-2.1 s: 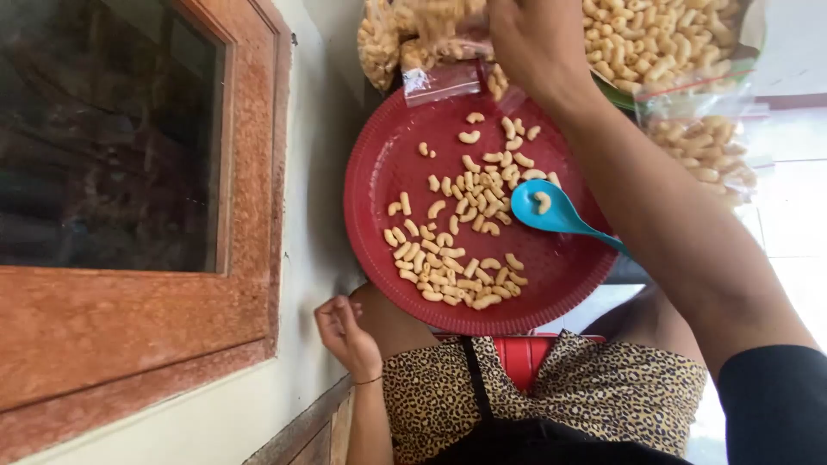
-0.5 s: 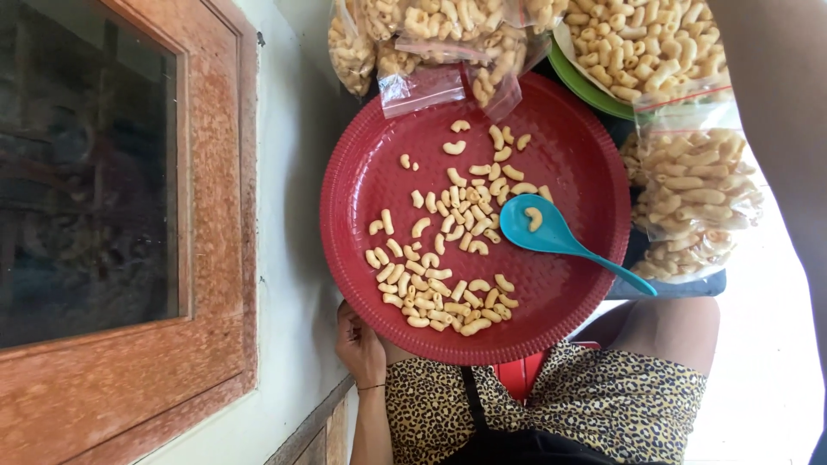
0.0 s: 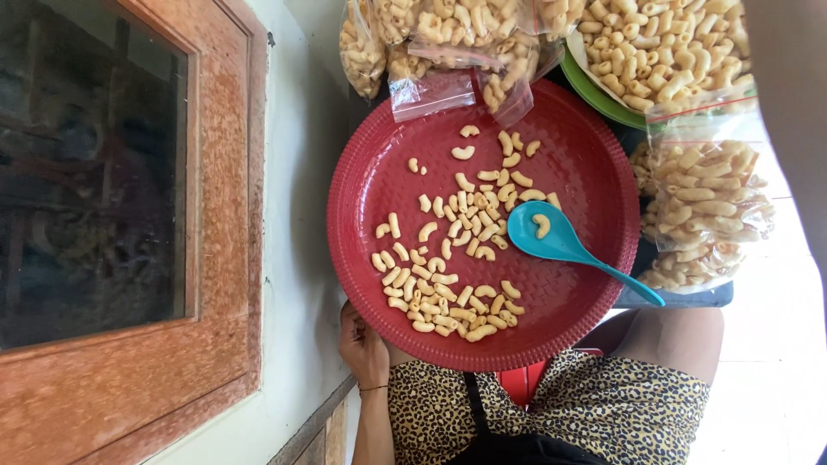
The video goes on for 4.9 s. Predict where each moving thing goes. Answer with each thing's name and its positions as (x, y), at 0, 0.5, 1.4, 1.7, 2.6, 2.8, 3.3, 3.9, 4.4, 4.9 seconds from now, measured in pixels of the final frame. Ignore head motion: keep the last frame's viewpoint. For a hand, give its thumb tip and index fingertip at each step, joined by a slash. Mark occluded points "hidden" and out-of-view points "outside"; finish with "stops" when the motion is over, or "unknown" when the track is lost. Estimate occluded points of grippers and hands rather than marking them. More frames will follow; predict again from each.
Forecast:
blue plastic spoon: (557, 239) (557, 239) (557, 239) (557, 239) (557, 239) (557, 239) (557, 239) (567, 218) (513, 219) (525, 265)
small clear zip bag with red seal: hidden hidden (545, 414) (540, 416) (574, 432) (592, 444) (558, 464) (524, 434) (508, 437) (474, 393)
left hand: (372, 310)/(369, 302) (338, 328)/(340, 326) (581, 461)/(577, 445) outside outside outside outside/(559, 411) outside/(522, 381) outside/(507, 391) (519, 402)/(445, 360)

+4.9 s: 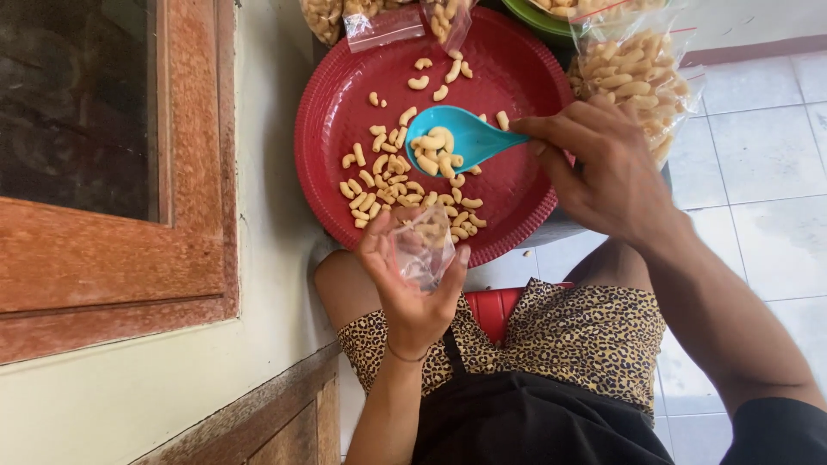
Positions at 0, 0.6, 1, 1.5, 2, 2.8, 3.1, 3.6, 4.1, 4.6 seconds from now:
blue plastic spoon: (465, 139) (469, 173) (456, 187) (485, 169) (465, 185) (460, 191) (488, 112) (472, 49) (414, 168) (434, 152)
small clear zip bag with red seal: (421, 245) (423, 219) (428, 230) (359, 257) (374, 249) (422, 233) (402, 237) (358, 260) (331, 264) (374, 241)
left hand: (464, 255)/(392, 212) (469, 213)/(379, 182) (459, 221)/(376, 188) (365, 254)/(300, 218) (407, 249)/(324, 213) (466, 226)/(385, 210) (439, 237)/(353, 209) (373, 260)/(309, 232) (319, 261)/(273, 236) (430, 242)/(325, 220)
right hand: (536, 142)/(512, 127) (531, 200)/(513, 181) (543, 203)/(527, 184) (536, 188)/(522, 170) (519, 190)/(508, 180) (523, 216)/(504, 198) (549, 134)/(542, 124) (502, 66)/(491, 45) (463, 179)/(449, 169) (505, 148)/(488, 137)

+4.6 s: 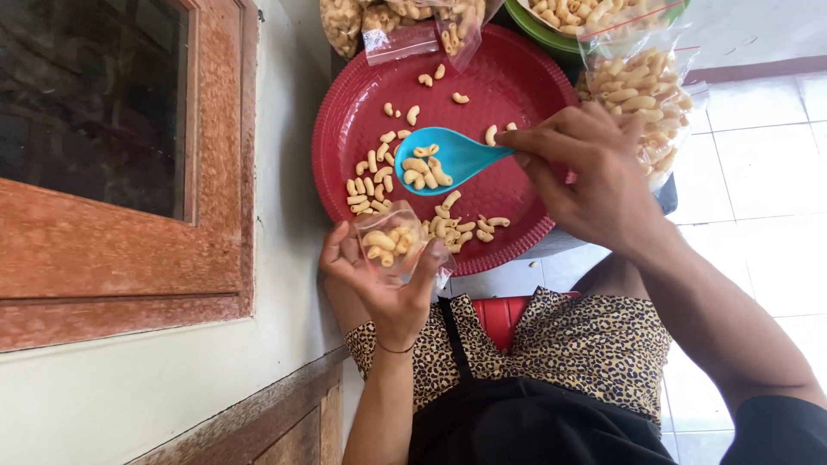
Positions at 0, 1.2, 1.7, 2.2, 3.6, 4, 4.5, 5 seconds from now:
blue plastic spoon: (452, 158) (538, 192) (462, 195) (466, 174) (453, 160) (461, 160) (471, 168) (472, 169)
small clear zip bag with red seal: (392, 242) (365, 240) (361, 244) (423, 239) (473, 203) (474, 221) (464, 224) (483, 221)
left hand: (445, 244)/(345, 221) (397, 241)/(308, 229) (397, 242)/(296, 230) (453, 239)/(377, 213) (403, 195)/(409, 183) (396, 191)/(409, 177) (414, 190)/(415, 179) (446, 211)/(447, 214)
right hand: (518, 156)/(502, 145) (570, 178)/(561, 171) (511, 195)/(499, 185) (542, 179)/(526, 168) (484, 178)/(487, 165) (491, 171)/(497, 162) (494, 184)/(496, 172) (492, 184)/(494, 176)

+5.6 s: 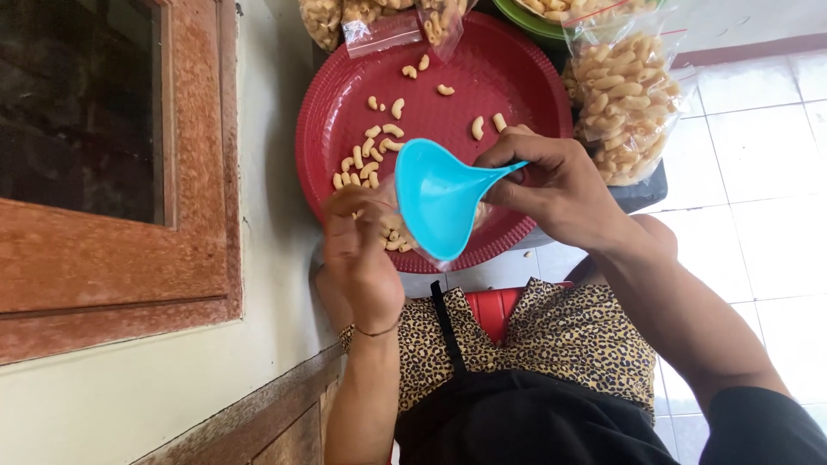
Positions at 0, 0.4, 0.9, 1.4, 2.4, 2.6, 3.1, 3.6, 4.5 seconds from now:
blue plastic spoon: (451, 191) (445, 201) (402, 123) (382, 138) (422, 151) (451, 184) (452, 206) (475, 146) (516, 116)
small clear zip bag with red seal: (411, 226) (387, 208) (356, 294) (330, 314) (333, 309) (340, 307) (353, 301) (394, 223) (369, 232)
left hand: (391, 212)/(395, 211) (442, 245)/(358, 191) (399, 288)/(337, 243) (351, 299)/(305, 270) (355, 309)/(310, 265) (370, 300)/(314, 258) (396, 296)/(317, 250) (447, 215)/(359, 189) (409, 210)/(324, 193)
right hand: (471, 197)/(472, 188) (458, 214)/(450, 204) (480, 138)/(457, 121) (417, 131)/(414, 121) (454, 140)/(458, 129) (491, 178)/(494, 169) (490, 199)/(498, 195) (543, 130)/(556, 128) (559, 126)/(572, 110)

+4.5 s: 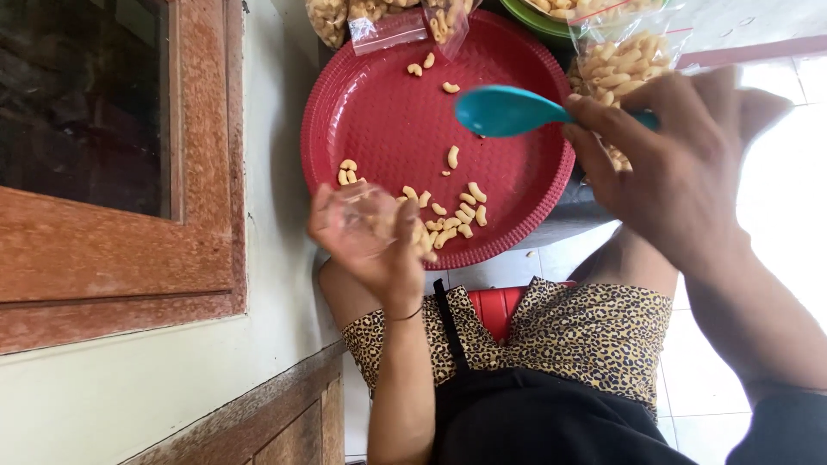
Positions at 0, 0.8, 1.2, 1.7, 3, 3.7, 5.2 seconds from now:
blue plastic spoon: (519, 111) (464, 206) (497, 150) (464, 154) (470, 52) (475, 65) (452, 175)
small clear zip bag with red seal: (372, 226) (346, 248) (396, 213) (427, 193) (341, 237) (334, 250) (326, 257)
left hand: (413, 204)/(327, 187) (374, 239)/(281, 198) (451, 205)/(360, 173) (479, 187)/(381, 165) (327, 232)/(302, 210) (319, 247)/(292, 227) (312, 246)/(278, 226)
right hand: (562, 122)/(576, 106) (498, 194)/(506, 192) (552, 134)/(566, 134) (505, 172)/(520, 150) (515, 77)/(494, 53) (508, 80)/(500, 63) (505, 177)/(496, 169)

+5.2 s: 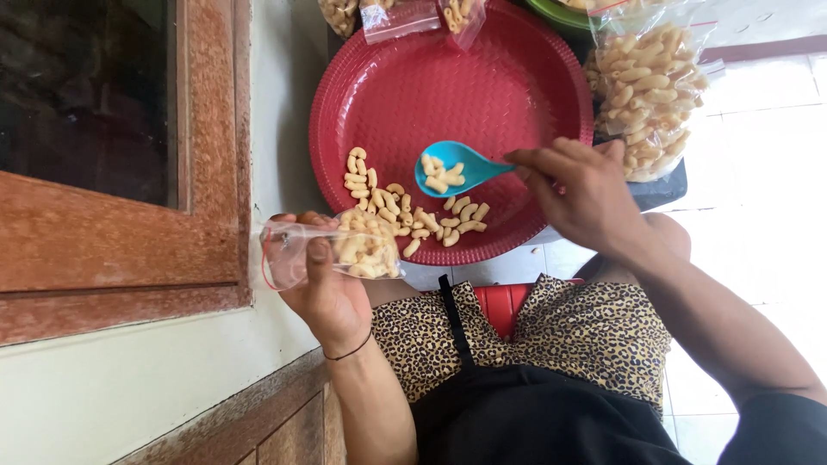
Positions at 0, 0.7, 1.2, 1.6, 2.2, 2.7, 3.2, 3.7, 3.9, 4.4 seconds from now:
blue plastic spoon: (465, 168) (464, 143) (548, 148) (471, 207) (482, 149) (456, 151) (474, 71) (367, 144) (403, 172) (452, 139)
small clear zip bag with red seal: (336, 249) (426, 191) (373, 205) (340, 223) (366, 219) (421, 200) (381, 219) (303, 258) (315, 256) (333, 248)
left hand: (323, 238)/(288, 217) (471, 177)/(398, 158) (404, 184)/(355, 174) (348, 207)/(293, 193) (405, 203)/(338, 186) (470, 183)/(394, 170) (411, 200)/(355, 193) (302, 242)/(253, 239) (322, 234)/(262, 237) (341, 227)/(284, 225)
right hand: (519, 171)/(510, 163) (538, 182)/(524, 155) (587, 140)/(586, 136) (505, 198)/(501, 191) (562, 140)/(551, 127) (522, 189)/(515, 172) (542, 97)/(531, 81) (405, 131)/(401, 122) (444, 153)/(443, 156) (503, 146)/(497, 136)

